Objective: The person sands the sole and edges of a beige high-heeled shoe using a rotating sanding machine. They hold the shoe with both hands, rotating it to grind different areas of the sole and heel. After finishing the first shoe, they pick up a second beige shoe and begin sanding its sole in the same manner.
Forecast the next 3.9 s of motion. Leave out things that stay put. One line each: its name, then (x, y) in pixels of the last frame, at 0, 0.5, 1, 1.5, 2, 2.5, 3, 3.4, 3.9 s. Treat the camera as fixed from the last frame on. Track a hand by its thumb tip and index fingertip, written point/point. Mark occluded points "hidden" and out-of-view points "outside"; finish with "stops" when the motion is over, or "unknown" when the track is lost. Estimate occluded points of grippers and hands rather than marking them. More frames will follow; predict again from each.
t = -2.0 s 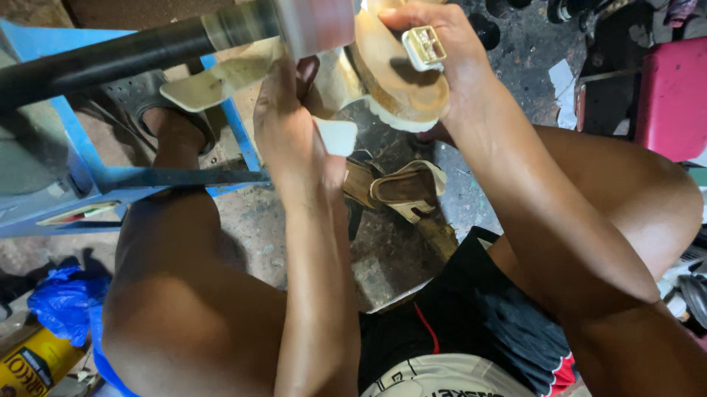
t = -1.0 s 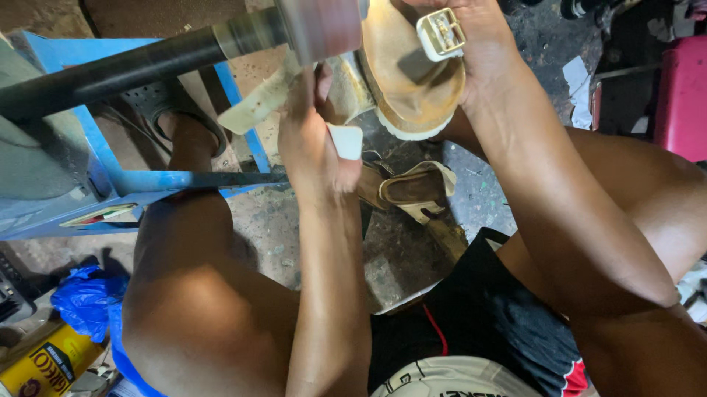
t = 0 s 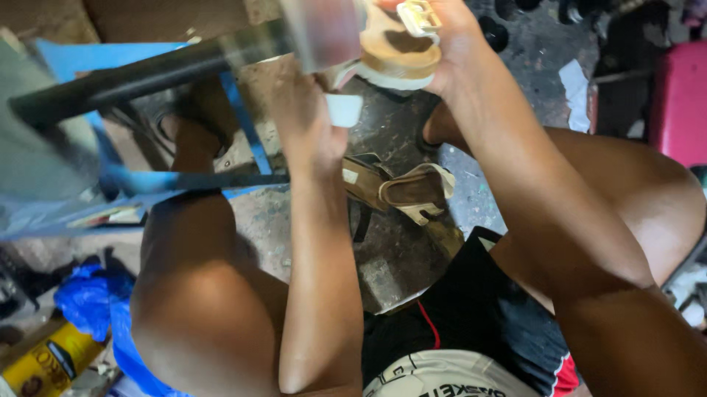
beige buckled sandal with cork sole: (392, 31) (392, 36) (386, 46) (386, 53) (385, 46) (380, 49) (392, 43) (396, 35) (419, 88)
left hand: (296, 61)/(315, 52) (297, 46)/(314, 32) (285, 51)/(315, 46) (290, 57)/(320, 60) (293, 58)/(306, 34) (281, 50)/(310, 39) (314, 65)/(321, 49) (296, 61)/(326, 43) (381, 168)/(370, 198)
right hand: outside/(370, 0) outside/(375, 11) (383, 17)/(366, 27) (386, 21)/(376, 30) (387, 14)/(371, 24) (377, 23)/(363, 32) (396, 5)/(370, 16) outside (415, 62)/(405, 30)

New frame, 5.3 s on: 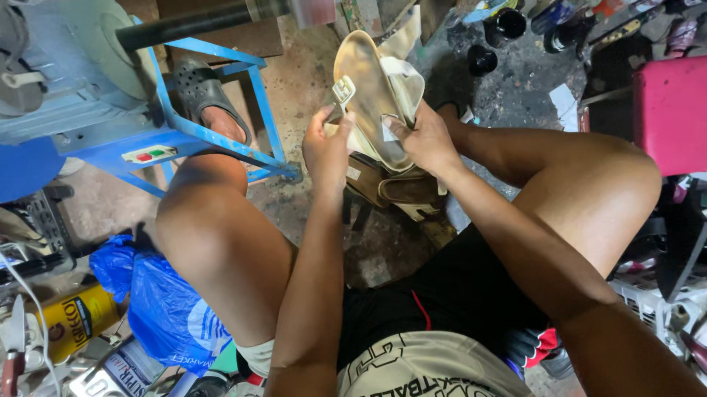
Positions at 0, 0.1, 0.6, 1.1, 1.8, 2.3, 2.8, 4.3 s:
beige buckled sandal with cork sole: (373, 99) (372, 100) (372, 99) (382, 56) (369, 36) (365, 35) (367, 33) (374, 52)
left hand: (350, 118)/(339, 111) (357, 115)/(339, 105) (324, 103)/(341, 117) (325, 53)/(340, 49) (309, 35)/(321, 29) (304, 36)/(314, 28) (304, 35)/(316, 29) (307, 55)/(319, 46)
right hand: (387, 121)/(395, 100) (389, 121)/(398, 97) (391, 111)/(394, 96) (403, 58)/(392, 67) (390, 43)/(378, 46) (387, 35)/(380, 38) (389, 36)/(383, 39) (400, 56)/(396, 55)

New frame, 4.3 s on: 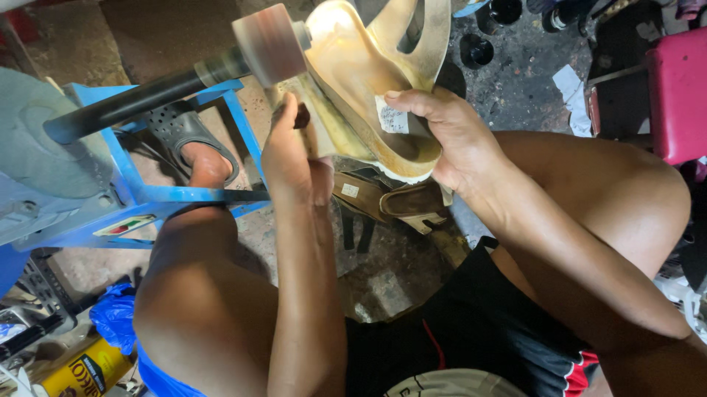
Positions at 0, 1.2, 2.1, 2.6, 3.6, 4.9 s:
left hand: (284, 100)/(297, 85) (268, 90)/(281, 77) (256, 93)/(275, 93) (261, 105)/(275, 93) (274, 109)/(291, 106) (266, 106)/(282, 100)
right hand: (395, 99)/(389, 93) (385, 96)/(369, 98) (383, 97)/(361, 104) (386, 110)/(371, 112) (394, 103)/(397, 97) (395, 99)/(387, 97)

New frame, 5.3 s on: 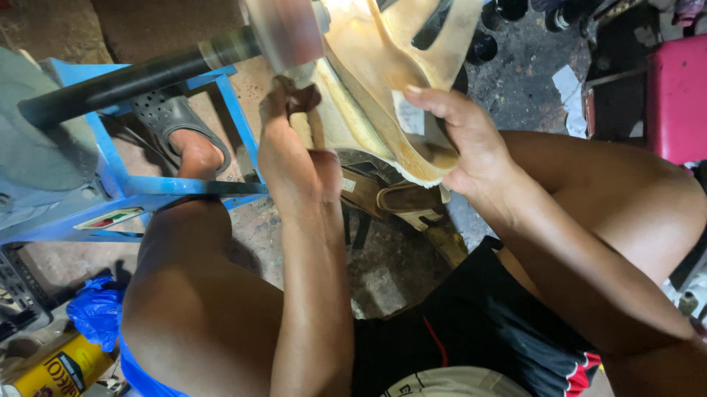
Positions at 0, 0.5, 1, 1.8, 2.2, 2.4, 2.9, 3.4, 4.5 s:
beige buckled sandal with cork sole: (376, 83) (369, 62) (361, 36) (356, 45) (358, 53) (362, 59) (354, 48) (355, 47) (358, 71)
left hand: (269, 89)/(289, 86) (284, 65)/(301, 76) (277, 53)/(292, 38) (269, 57)/(292, 37) (271, 59)/(283, 48) (273, 73)/(283, 53) (271, 45)/(287, 29) (267, 46)/(287, 30) (277, 67)/(291, 44)
right hand: (413, 97)/(394, 97) (395, 65)/(392, 66) (378, 25)/(359, 22) (376, 22)/(358, 23) (381, 34)/(362, 34) (385, 42)/(366, 43) (379, 33)/(358, 30) (373, 35)/(354, 44) (390, 63)/(363, 71)

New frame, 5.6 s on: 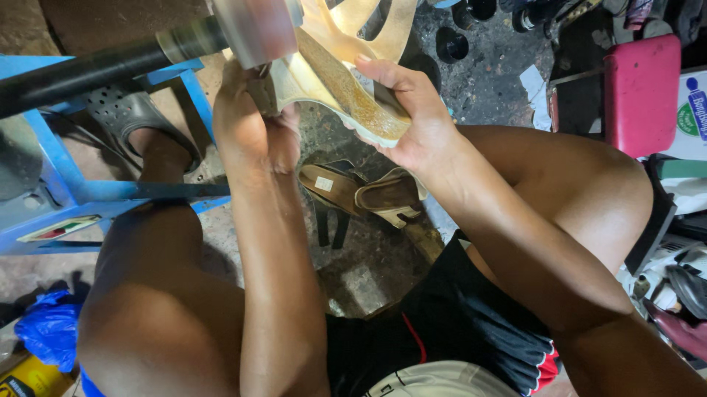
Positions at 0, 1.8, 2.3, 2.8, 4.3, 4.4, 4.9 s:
beige buckled sandal with cork sole: (334, 68) (328, 39) (332, 53) (339, 53) (338, 58) (335, 51) (347, 68)
left hand: (262, 69)/(260, 40) (238, 32)/(255, 26) (241, 33)/(260, 29) (242, 35)/(267, 27) (240, 51)/(267, 39) (238, 44)/(266, 34) (250, 58)/(279, 47)
right hand: (367, 63)/(339, 70) outside/(322, 1) unknown

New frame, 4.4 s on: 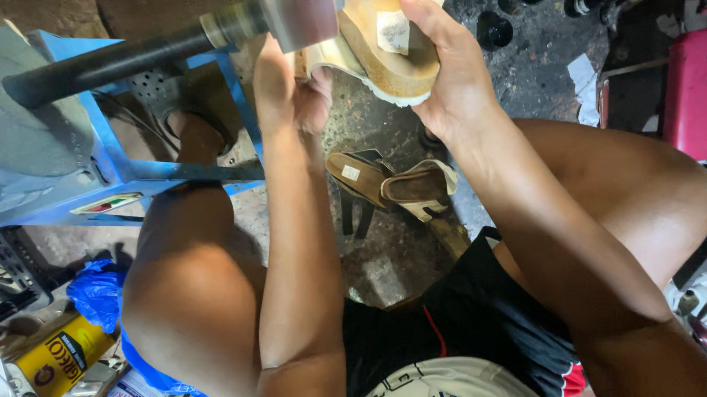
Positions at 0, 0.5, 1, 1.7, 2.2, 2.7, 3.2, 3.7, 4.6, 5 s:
beige buckled sandal with cork sole: (376, 35) (387, 54) (437, 107) (387, 63) (359, 48) (366, 50) (370, 65) (366, 66) (383, 63) (381, 61)
left hand: (278, 27)/(306, 17) (289, 42)/(317, 31) (398, 125)/(392, 115) (311, 55)/(329, 48) (268, 31)/(284, 20) (267, 27)/(287, 12) (280, 47)/(294, 26) (275, 53)/(290, 34) (343, 75)/(339, 66) (327, 64)/(337, 62)
right hand: (417, 10)/(393, 4) (420, 33)/(400, 28) (457, 143)/(463, 117) (420, 78)/(400, 80) (391, 55)/(370, 61) (393, 48)/(371, 56) (403, 71)/(380, 76) (403, 74)/(379, 81) (410, 63)/(403, 37) (406, 58)/(388, 54)

